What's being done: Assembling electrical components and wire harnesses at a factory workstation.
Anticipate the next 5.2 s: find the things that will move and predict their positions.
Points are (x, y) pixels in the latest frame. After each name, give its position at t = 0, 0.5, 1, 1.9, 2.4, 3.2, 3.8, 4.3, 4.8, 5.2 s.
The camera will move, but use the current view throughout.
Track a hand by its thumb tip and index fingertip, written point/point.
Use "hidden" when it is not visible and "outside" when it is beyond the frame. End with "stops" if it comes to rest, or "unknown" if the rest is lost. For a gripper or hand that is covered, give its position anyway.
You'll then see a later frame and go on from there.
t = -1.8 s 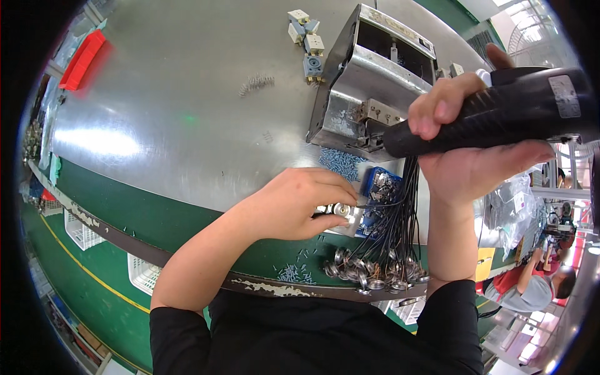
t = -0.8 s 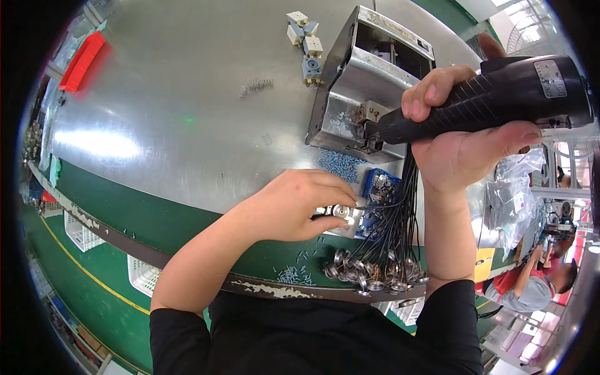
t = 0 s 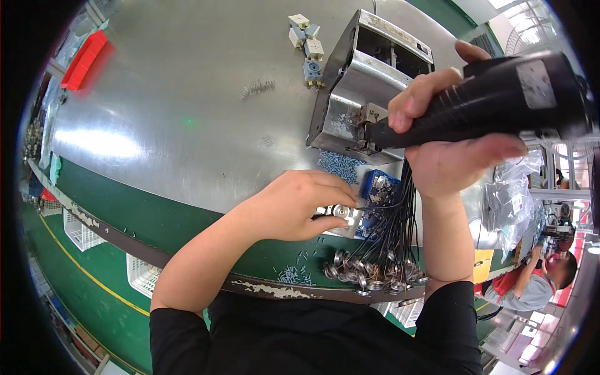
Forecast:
black electric screwdriver: (483, 105) (484, 117) (477, 108) (478, 121) (450, 158) (450, 169) (442, 203) (443, 212) (439, 232) (468, 207)
right hand: (536, 169)/(439, 34) (543, 215)/(477, 34) (545, 173)/(454, 32) (556, 184)/(462, 43) (532, 200)/(429, 68) (529, 234)/(436, 70) (525, 289)/(446, 96) (510, 279)/(444, 121) (486, 303)/(430, 178) (538, 278)/(480, 110)

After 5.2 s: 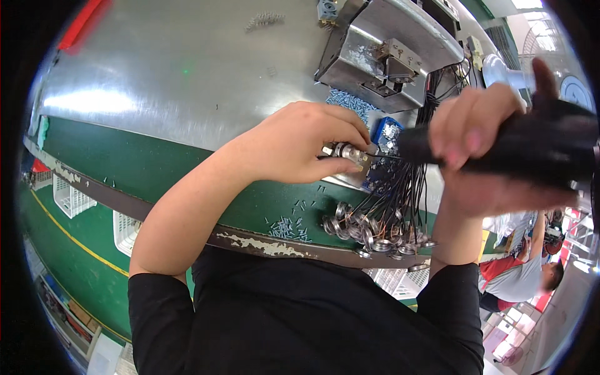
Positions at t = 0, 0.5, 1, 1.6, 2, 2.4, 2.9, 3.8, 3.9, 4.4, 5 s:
black electric screwdriver: (506, 148) (516, 58) (503, 49) (510, 49) (514, 46) (523, 58) (512, 82) (500, 98) (488, 101) (462, 114) (466, 141)
left hand: (349, 168)/(359, 149) (343, 172)/(362, 155) (343, 174)/(361, 155) (348, 173)/(359, 154) (346, 173)/(360, 153) (351, 174)/(363, 151) (355, 154)/(360, 136) (353, 160)/(355, 142) (352, 168)/(355, 143) (350, 175)/(352, 147) (349, 176)/(351, 149)
right hand: (568, 244)/(520, 46) (576, 111)/(509, 7) (564, 86)/(491, 3) (567, 107)/(490, 0) (573, 99)/outside unknown

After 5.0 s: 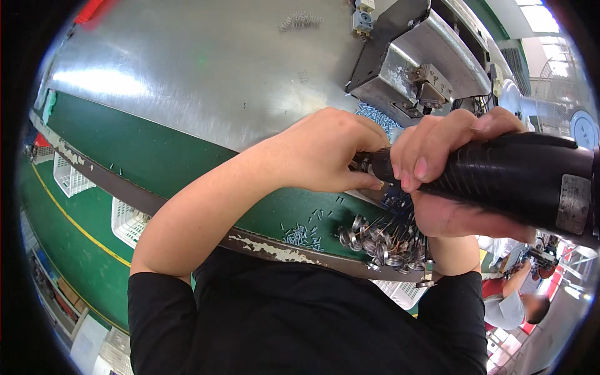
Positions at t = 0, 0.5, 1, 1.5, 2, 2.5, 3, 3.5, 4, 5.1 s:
black electric screwdriver: (497, 176) (534, 121) (517, 99) stops
assembled thermostat with black lead: (363, 164) (367, 169) (368, 188) (378, 168) (458, 186) (487, 118) hidden hidden hidden hidden
left hand: (371, 189)/(375, 161) (368, 187)/(385, 165) (366, 198)/(381, 185) (372, 176)/(372, 146) (387, 256)/(417, 219) (368, 275)/(395, 254) (371, 261)/(386, 252) (391, 259)/(411, 234) (363, 278)/(407, 238) (387, 233)/(405, 216)
right hand: (568, 246)/(499, 53) (583, 181)/(501, 41) (514, 158)/(497, 108) (383, 195)/(400, 162) (451, 184)/(469, 162) (500, 103)/(495, 117) (436, 140)/(439, 153) (430, 140)/(430, 158) (430, 172)/(428, 184) (476, 183)/(464, 187)

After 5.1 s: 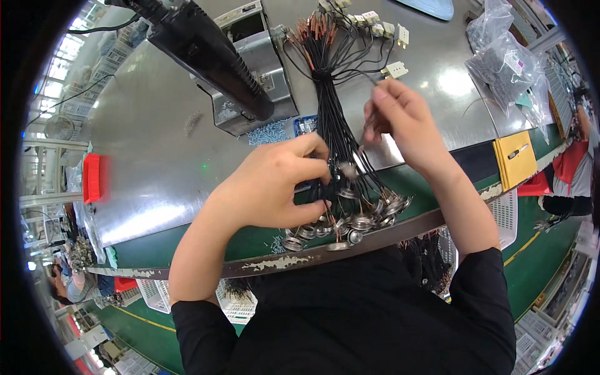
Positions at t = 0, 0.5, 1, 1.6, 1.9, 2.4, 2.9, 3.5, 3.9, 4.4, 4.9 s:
metal sensor disc with black lead: (348, 171) (287, 180) (230, 163) (230, 152) (247, 171) (246, 188) (248, 177) (232, 154) (240, 170) (236, 158) (246, 166)
left hand: (314, 206)/(318, 182) (307, 229)/(301, 165) (245, 169)/(238, 163) (240, 159)/(238, 138) (242, 177)/(266, 159) (249, 211)/(254, 181) (271, 184)/(242, 176) (237, 153)/(229, 146) (230, 167)/(263, 165) (246, 156)/(247, 145) (247, 166)/(270, 179)
right hand: (372, 92)/(370, 106) (308, 100)/(317, 109) (265, 159)/(254, 149) (263, 146)/(248, 143) (267, 161)/(256, 152) (265, 179)/(266, 167) (258, 163)/(257, 161) (258, 159)/(232, 143) (263, 160)/(241, 156) (262, 160)/(232, 148) (263, 158)/(235, 153)

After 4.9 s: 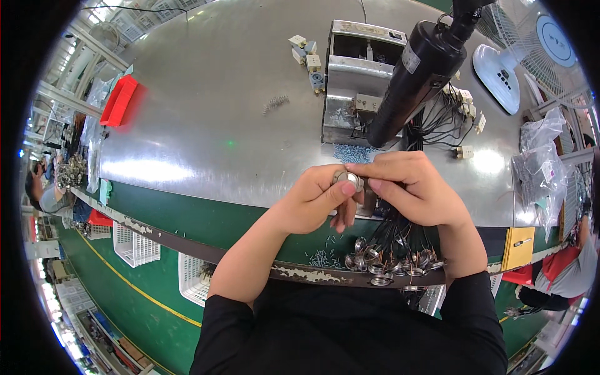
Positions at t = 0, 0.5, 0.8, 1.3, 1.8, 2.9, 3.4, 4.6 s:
metal sensor disc with black lead: (349, 182) (346, 174) (405, 182) (380, 197) (358, 204) (362, 201) (357, 209) (359, 217)
white and grey thermostat switch body: (298, 41) (298, 41) (298, 41) (297, 48) (244, 44) (347, 185) (347, 189) (353, 194)
left hand: (352, 183)/(357, 201) (347, 170)/(360, 185) (294, 129)/(304, 129) (281, 50)/(305, 40) (250, 52)/(241, 39) (346, 197)/(349, 178) (348, 200)/(353, 189) (297, 144)/(305, 131)
right hand: (374, 184)/(349, 167) (369, 183)/(349, 161) (407, 183)/(393, 163) (410, 177)/(405, 168) (400, 183)/(400, 172) (401, 179)/(401, 173) (396, 186)/(402, 175) (399, 192)/(399, 185)

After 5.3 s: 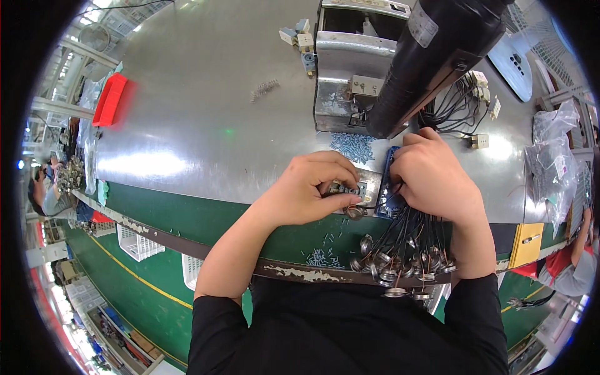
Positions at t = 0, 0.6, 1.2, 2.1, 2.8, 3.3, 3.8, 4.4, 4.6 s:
metal sensor disc with black lead: (355, 212) (360, 174) (348, 183) (346, 185) (355, 189) stops
left hand: (353, 202)/(353, 186) (349, 201)/(348, 182) (351, 197)/(353, 166) (345, 200)/(345, 172) (356, 205)/(357, 181) stops
right hand: (408, 183)/(406, 180) (402, 165)/(402, 158) (380, 184)/(371, 171) (377, 186)/(371, 179) (383, 193)/(379, 187) (383, 186)/(380, 179) (386, 172)/(378, 163) (375, 179)/(375, 168) (373, 181)/(374, 170)

